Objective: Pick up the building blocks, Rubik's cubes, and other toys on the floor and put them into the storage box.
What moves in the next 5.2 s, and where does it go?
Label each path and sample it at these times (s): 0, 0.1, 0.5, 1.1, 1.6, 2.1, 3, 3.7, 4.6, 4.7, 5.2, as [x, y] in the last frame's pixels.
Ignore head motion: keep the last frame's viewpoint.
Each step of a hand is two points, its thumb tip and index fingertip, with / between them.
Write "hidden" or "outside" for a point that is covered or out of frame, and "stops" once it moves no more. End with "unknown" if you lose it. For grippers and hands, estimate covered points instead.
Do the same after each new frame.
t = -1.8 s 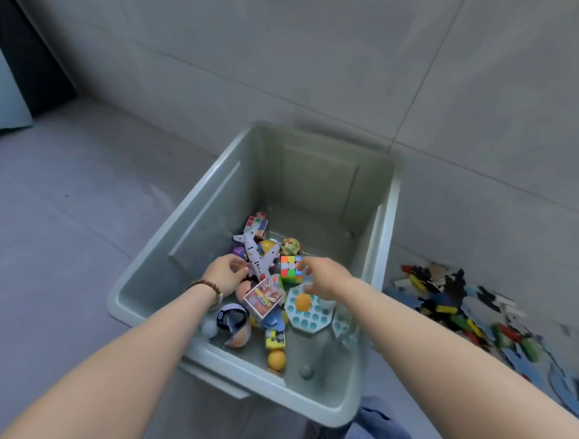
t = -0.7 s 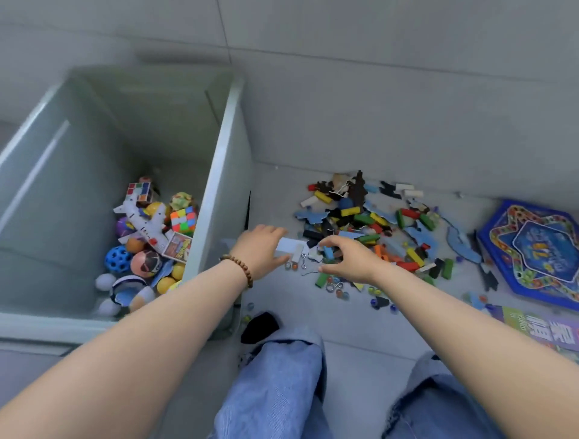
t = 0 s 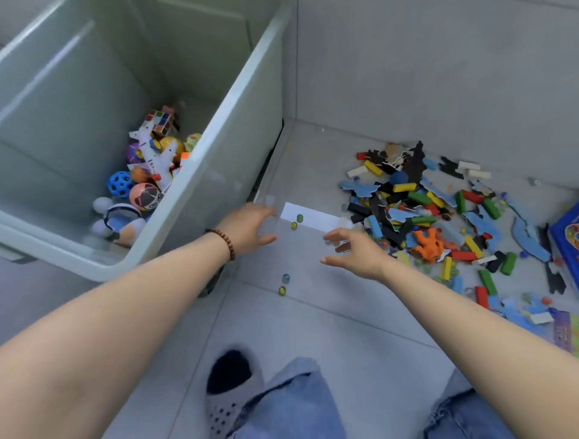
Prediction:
blue glass marble: [286, 279] [286, 279] [286, 271] [254, 268] [278, 253] [301, 237] [270, 225] [276, 226] [281, 202] [286, 174] hidden
yellow glass marble: [282, 291] [282, 291] [282, 291] [282, 280] [325, 239] hidden hidden hidden hidden hidden hidden
green glass marble: [299, 218] [299, 218] [299, 218] [299, 218] [299, 218] [299, 218] [299, 218] [322, 212] hidden hidden hidden
left hand: [278, 232]/[277, 209] [280, 252]/[277, 232] [288, 275]/[289, 268] [261, 268]/[262, 267] [284, 235]/[287, 246] [284, 223]/[294, 230] [283, 220]/[281, 223] [295, 225]/[291, 220] [294, 191]/[299, 198] [303, 159]/[309, 169] [113, 125]/[111, 142]
right hand: [319, 258]/[322, 237] [313, 260]/[316, 241] [307, 266]/[308, 253] [280, 283]/[280, 278] [323, 239]/[323, 232] [315, 245]/[314, 227] [302, 211]/[302, 210] [315, 197]/[311, 209] [314, 198]/[319, 207] [330, 168]/[332, 178] [151, 124]/[167, 134]

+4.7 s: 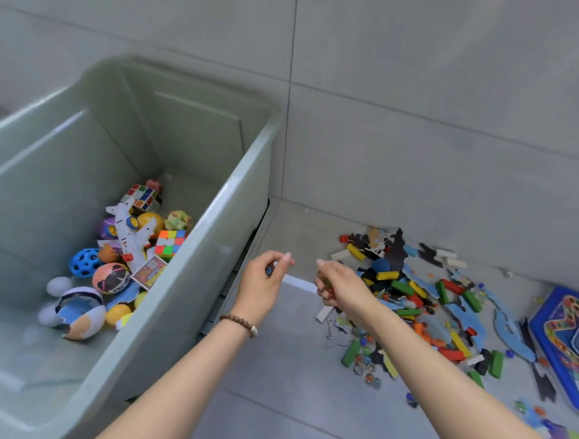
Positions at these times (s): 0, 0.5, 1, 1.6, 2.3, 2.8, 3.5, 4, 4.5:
orange toy tiger: [425, 335] [425, 335] [425, 335] [425, 335] [425, 335] [412, 334] [421, 320] [368, 182] [153, 259]
light blue wooden block: [360, 317] [360, 317] [360, 317] [360, 317] [360, 317] [361, 314] [376, 315] [310, 186] [78, 248]
left hand: [288, 254]/[294, 266] [81, 219]/[74, 239] [80, 248]/[86, 241] [320, 228]/[306, 198] [375, 323]/[353, 301] [378, 306]/[356, 300] [381, 295]/[375, 301] [318, 156]/[307, 167] [85, 217]/[81, 227]
right hand: [316, 262]/[318, 274] [126, 222]/[142, 230] [147, 236]/[148, 222] [517, 264]/[494, 212] [417, 342]/[423, 318] [407, 332]/[417, 320] [421, 317]/[427, 312] [362, 182]/[374, 169] [144, 218]/[151, 205]

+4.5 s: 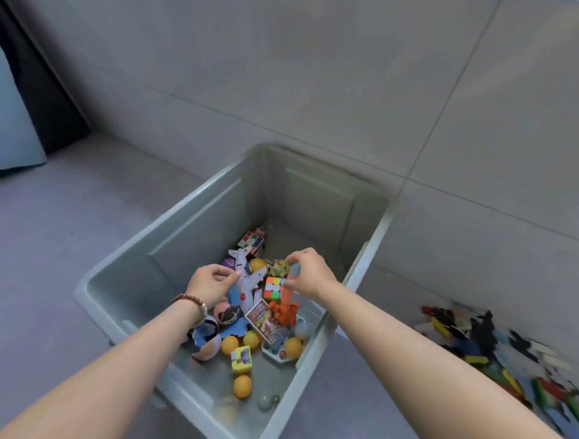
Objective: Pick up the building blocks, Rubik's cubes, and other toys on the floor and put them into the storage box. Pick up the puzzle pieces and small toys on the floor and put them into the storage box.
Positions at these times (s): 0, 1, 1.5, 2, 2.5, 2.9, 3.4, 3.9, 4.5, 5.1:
bunch of blue ball, puzzle pieces and blocks: hidden [472, 349] [472, 349] [472, 349] [479, 360] [479, 340] [469, 340] [471, 336] [506, 272] [266, 256]
left hand: [242, 271]/[237, 278] [472, 336]/[451, 311] [486, 359]/[470, 335] [484, 365]/[468, 340] [481, 367]/[476, 346] [471, 332]/[459, 316] [470, 340]/[458, 327] [471, 334]/[457, 323] [506, 267]/[478, 258] [251, 255]/[239, 241]
right hand: [283, 278]/[285, 267] [545, 391]/[550, 366] [508, 356]/[509, 360] [498, 362]/[503, 363] [500, 374]/[511, 370] [509, 350]/[516, 349] [481, 339]/[483, 342] [479, 330]/[479, 333] [518, 264]/[515, 262] [271, 243]/[275, 253]

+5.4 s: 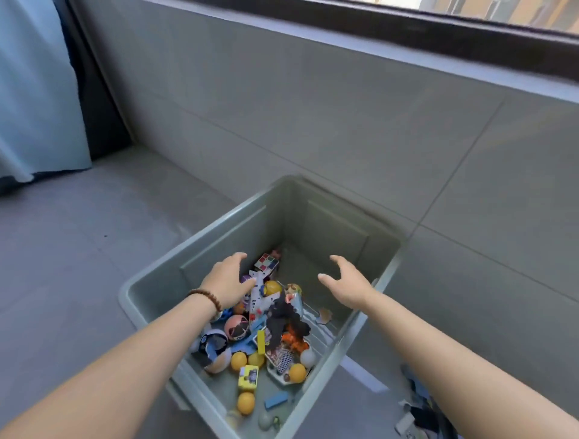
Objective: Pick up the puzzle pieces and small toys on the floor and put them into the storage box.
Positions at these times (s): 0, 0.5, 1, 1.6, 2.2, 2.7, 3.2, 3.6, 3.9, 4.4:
bunch of long black puzzle piece and colored blocks: outside outside outside [472, 434] [484, 430] [541, 372] [313, 275] [258, 313] hidden hidden
left hand: [256, 275]/[245, 251] [468, 345]/[452, 307] [458, 438]/[436, 403] outside/[466, 413] [481, 433]/[480, 417] [536, 362]/[533, 344] [306, 269]/[301, 250] [246, 301]/[236, 277] [326, 275]/[316, 245] [502, 384]/[480, 352]
right hand: [319, 272]/[331, 253] [550, 398]/[560, 354] outside/[516, 434] [483, 436]/[483, 427] [491, 438]/[489, 426] [550, 366]/[546, 349] [315, 270]/[311, 266] [302, 308]/[300, 280] [385, 295]/[382, 260] outside

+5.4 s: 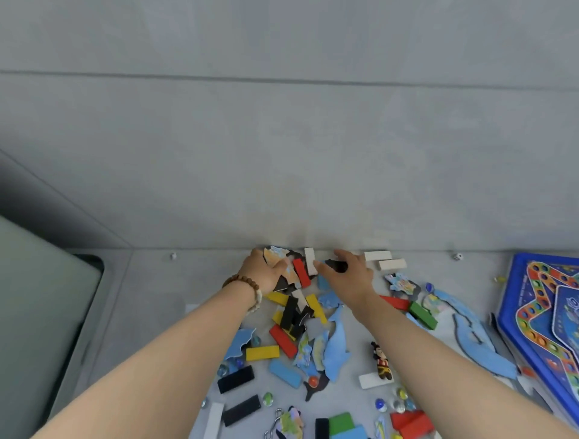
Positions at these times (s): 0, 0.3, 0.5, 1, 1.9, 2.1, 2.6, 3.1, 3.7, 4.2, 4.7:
bunch of tan and black puzzle pieces and blocks: [289, 264] [291, 266] [300, 269] [305, 270] hidden hidden outside hidden hidden hidden hidden
bunch of blue and black puzzle pieces: hidden hidden hidden hidden hidden hidden hidden hidden [274, 339] [276, 327] [283, 323]
left hand: [285, 259]/[269, 258] [296, 257]/[274, 259] [300, 271]/[293, 264] [307, 266]/[305, 269] unknown
right hand: [315, 259]/[334, 249] [322, 262]/[331, 251] [321, 268]/[332, 260] [320, 271]/[323, 267] unknown

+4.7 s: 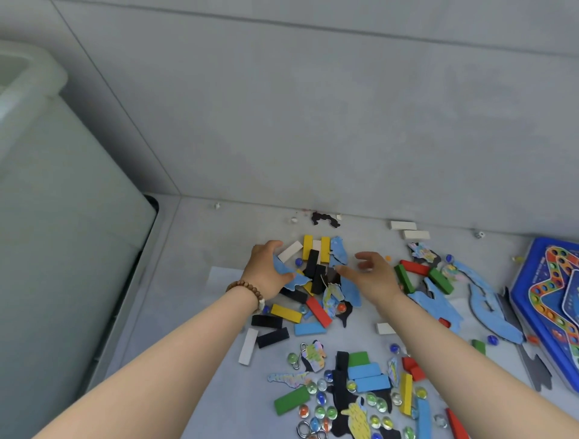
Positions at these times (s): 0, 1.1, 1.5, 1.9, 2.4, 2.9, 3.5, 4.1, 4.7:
bunch of blue and black puzzle pieces: [313, 273] [317, 274] [321, 277] [325, 279] [296, 174] outside outside hidden hidden
left hand: [293, 272]/[283, 243] [301, 283]/[283, 266] [308, 280]/[301, 265] [310, 278]/[306, 262] [264, 170]/[262, 142] outside outside [288, 258]/[278, 227] [287, 251]/[286, 242]
right hand: [336, 264]/[354, 254] [325, 276]/[333, 271] [321, 276]/[327, 272] [321, 281]/[323, 273] [287, 170]/[286, 162] outside outside [344, 265]/[357, 241] [325, 258]/[335, 257]

